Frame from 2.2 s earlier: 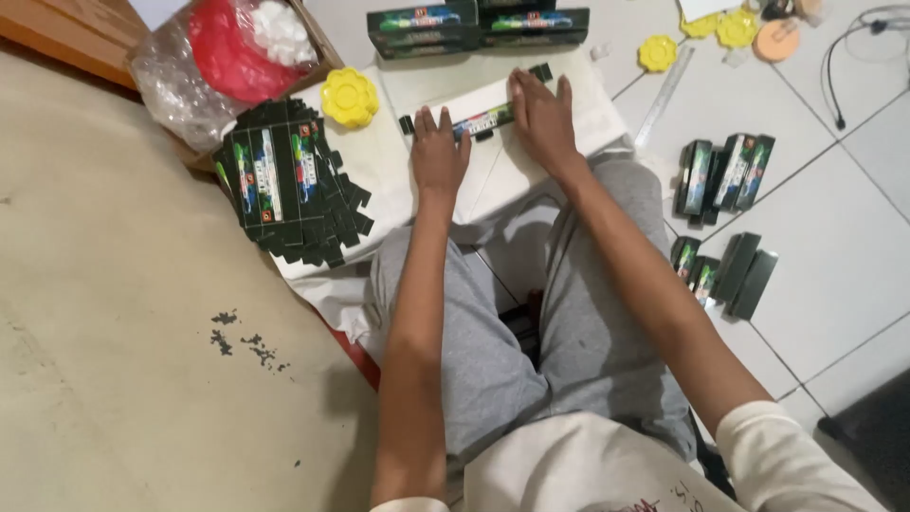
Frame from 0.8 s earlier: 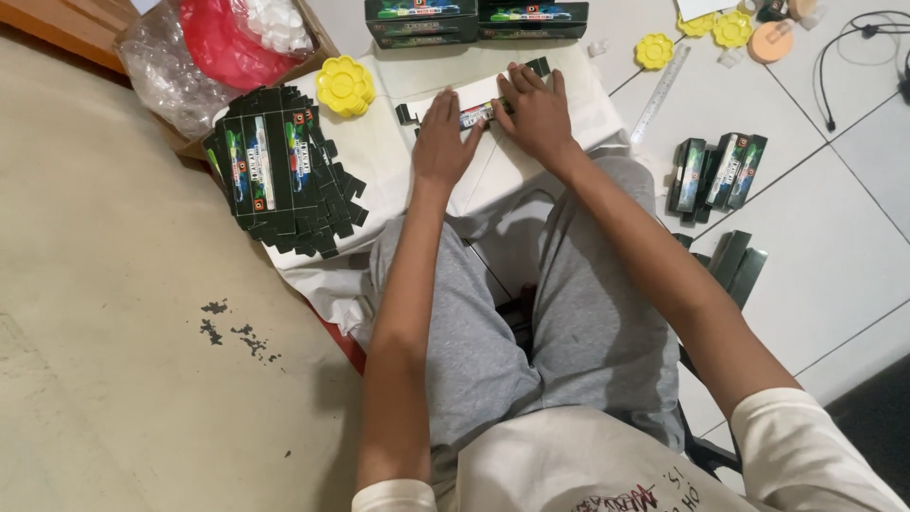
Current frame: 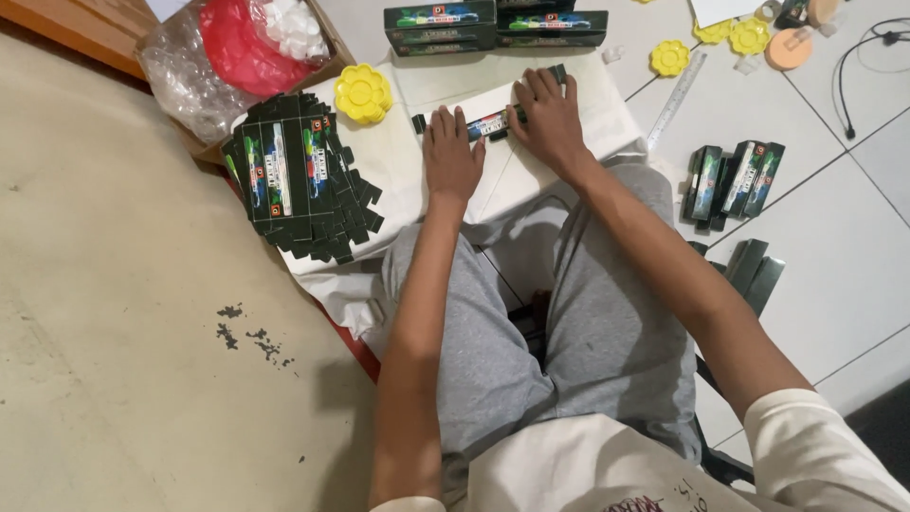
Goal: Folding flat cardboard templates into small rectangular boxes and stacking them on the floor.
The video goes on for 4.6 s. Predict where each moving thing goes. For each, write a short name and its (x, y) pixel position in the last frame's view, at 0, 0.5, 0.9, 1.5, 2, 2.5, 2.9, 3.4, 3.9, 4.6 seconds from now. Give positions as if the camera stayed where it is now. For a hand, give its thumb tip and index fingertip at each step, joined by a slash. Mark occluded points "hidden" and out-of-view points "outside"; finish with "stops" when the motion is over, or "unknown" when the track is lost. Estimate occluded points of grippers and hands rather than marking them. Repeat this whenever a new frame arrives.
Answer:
left hand: (481, 137)/(454, 108) (485, 140)/(454, 107) (488, 134)/(453, 109) (483, 135)/(451, 108) (508, 121)/(503, 92) (504, 125)/(492, 93) (485, 132)/(474, 107) (464, 143)/(462, 110) (474, 143)/(465, 108) (479, 144)/(463, 112)
right hand: (511, 107)/(519, 86) (486, 121)/(478, 103) (510, 101)/(509, 97) (511, 108)/(517, 93) (512, 111)/(515, 85) (515, 107)/(517, 87) (519, 108)/(518, 87) (517, 111)/(518, 93) (486, 131)/(476, 103) (496, 112)/(487, 103)

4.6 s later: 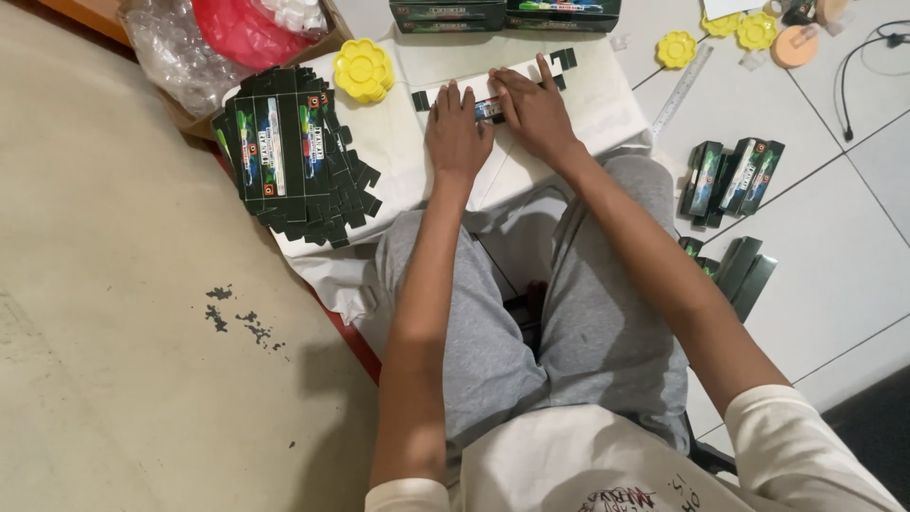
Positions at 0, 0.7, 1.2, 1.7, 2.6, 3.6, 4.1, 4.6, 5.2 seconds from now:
left hand: (481, 124)/(466, 89) (476, 120)/(462, 87) (496, 112)/(492, 73) (505, 112)/(499, 72) (470, 116)/(450, 84) (488, 111)/(484, 83) (489, 117)/(484, 82) (489, 115)/(481, 82) (503, 99)/(494, 73)
right hand: (501, 91)/(492, 81) (526, 81)/(524, 64) (514, 89)/(515, 68) (515, 92)/(516, 68) (515, 89)/(514, 68) (488, 97)/(481, 78) (512, 78)/(502, 72) (529, 78)/(527, 63) (506, 95)/(506, 73)

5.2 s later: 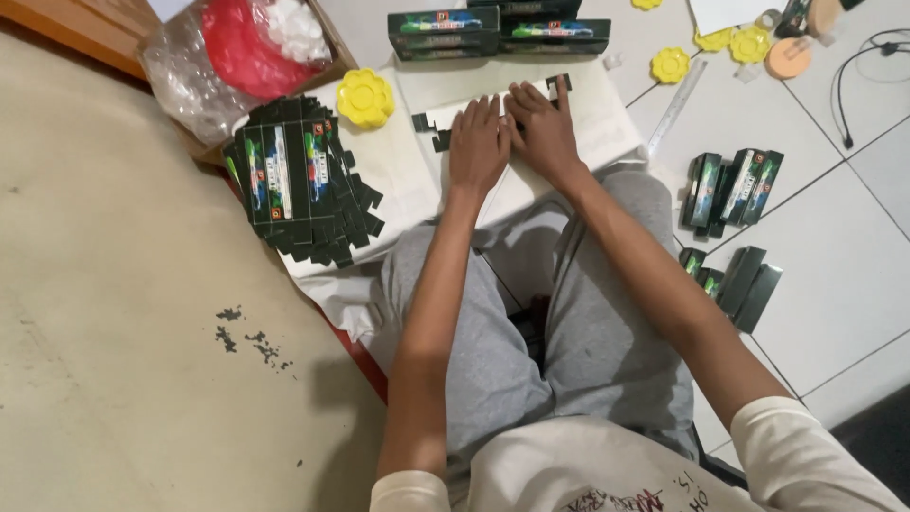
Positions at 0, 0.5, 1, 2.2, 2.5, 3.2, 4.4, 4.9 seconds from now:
left hand: (504, 123)/(495, 99) (501, 130)/(486, 108) (463, 131)/(447, 118) (495, 137)/(483, 108) (496, 134)/(482, 107) (514, 132)/(511, 103) (480, 139)/(457, 116) (480, 136)/(457, 114)
right hand: (507, 119)/(506, 98) (509, 118)/(506, 100) (509, 115)/(504, 100) (510, 112)/(502, 101) (524, 102)/(520, 92) (518, 114)/(517, 94) (503, 114)/(499, 97) (483, 119)/(477, 109)

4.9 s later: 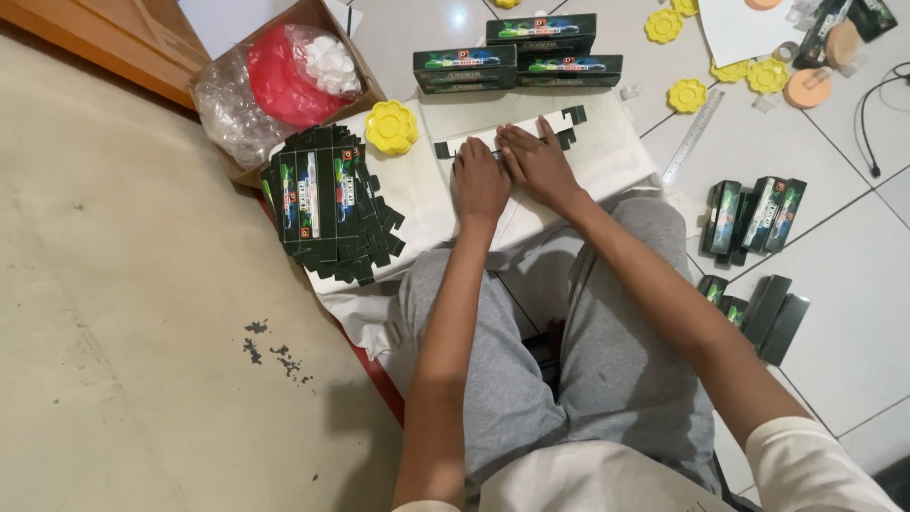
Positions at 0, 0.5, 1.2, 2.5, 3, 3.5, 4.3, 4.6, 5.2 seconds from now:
left hand: (498, 163)/(477, 143) (510, 162)/(478, 148) (532, 160)/(530, 132) (499, 162)/(484, 142) (499, 163)/(484, 143) (498, 163)/(485, 146) (524, 162)/(523, 138) (505, 157)/(492, 134) (502, 162)/(485, 143)
right hand: (501, 149)/(496, 139) (548, 123)/(541, 122) (535, 136)/(535, 124) (519, 135)/(518, 118) (501, 149)/(493, 139) (545, 126)/(536, 123) (525, 141)/(530, 126) stops

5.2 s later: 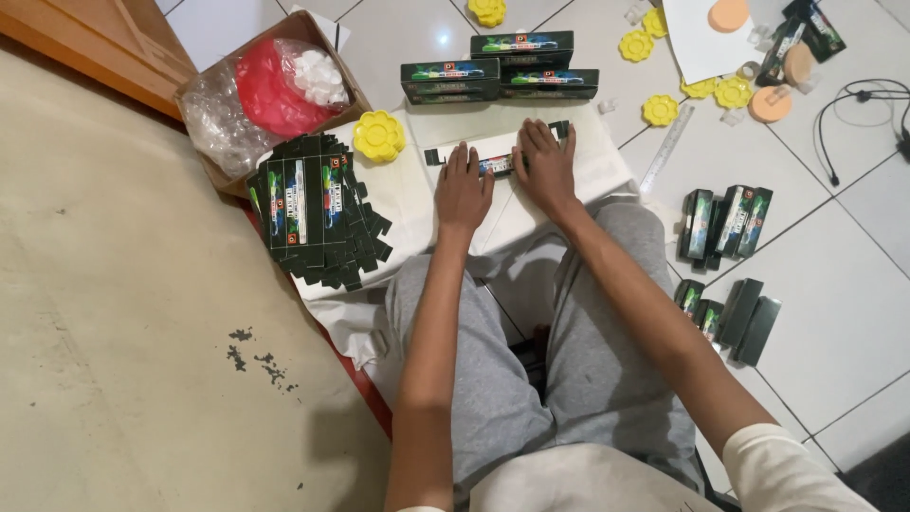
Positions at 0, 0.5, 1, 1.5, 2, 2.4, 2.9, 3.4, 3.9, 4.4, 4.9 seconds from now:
left hand: (490, 168)/(474, 150) (484, 176)/(473, 151) (487, 179)/(470, 152) (486, 175)/(473, 146) (507, 171)/(500, 147) (467, 164)/(455, 147) (469, 171)/(458, 155) (484, 175)/(477, 138) (491, 171)/(474, 138) (494, 172)/(476, 137) (496, 171)/(481, 144)
right hand: (514, 148)/(519, 131) (485, 159)/(481, 147) (524, 136)/(523, 134) (510, 151)/(515, 137) (513, 150)/(515, 136) (516, 154)/(514, 133) (525, 157)/(518, 140) (530, 130)/(516, 115) (513, 135)/(513, 131) (513, 141)/(504, 124) (505, 140)/(501, 114)

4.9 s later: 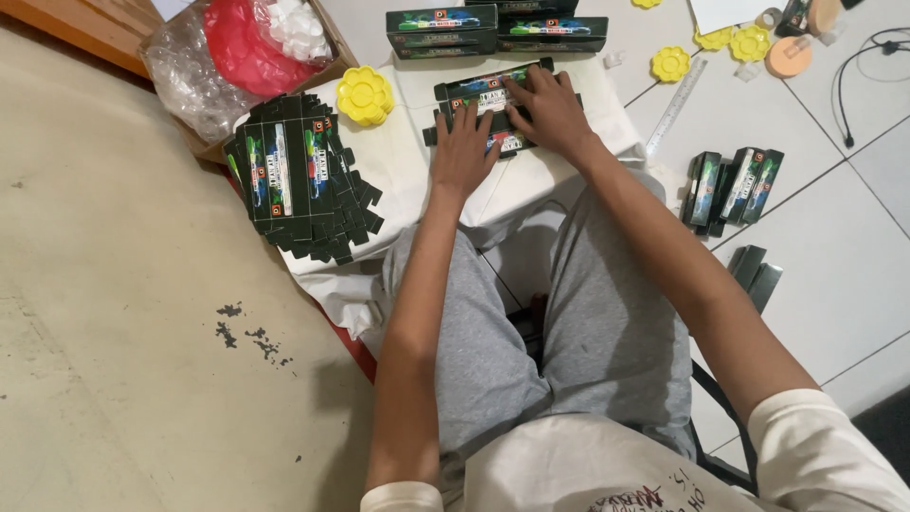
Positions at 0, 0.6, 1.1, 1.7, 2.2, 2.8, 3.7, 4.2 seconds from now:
left hand: (498, 139)/(483, 109) (503, 141)/(487, 102) (502, 142)/(489, 107) (520, 177)/(507, 141) (528, 172)/(501, 134) (523, 163)/(496, 132) (485, 141)/(481, 111) (481, 147)/(476, 116)
right hand: (510, 104)/(506, 75) (511, 106)/(506, 76) (502, 107)/(507, 76) (508, 93)/(502, 75) (510, 81)/(508, 82) (508, 106)/(507, 101) (509, 141)/(498, 134) (487, 154)/(484, 122)

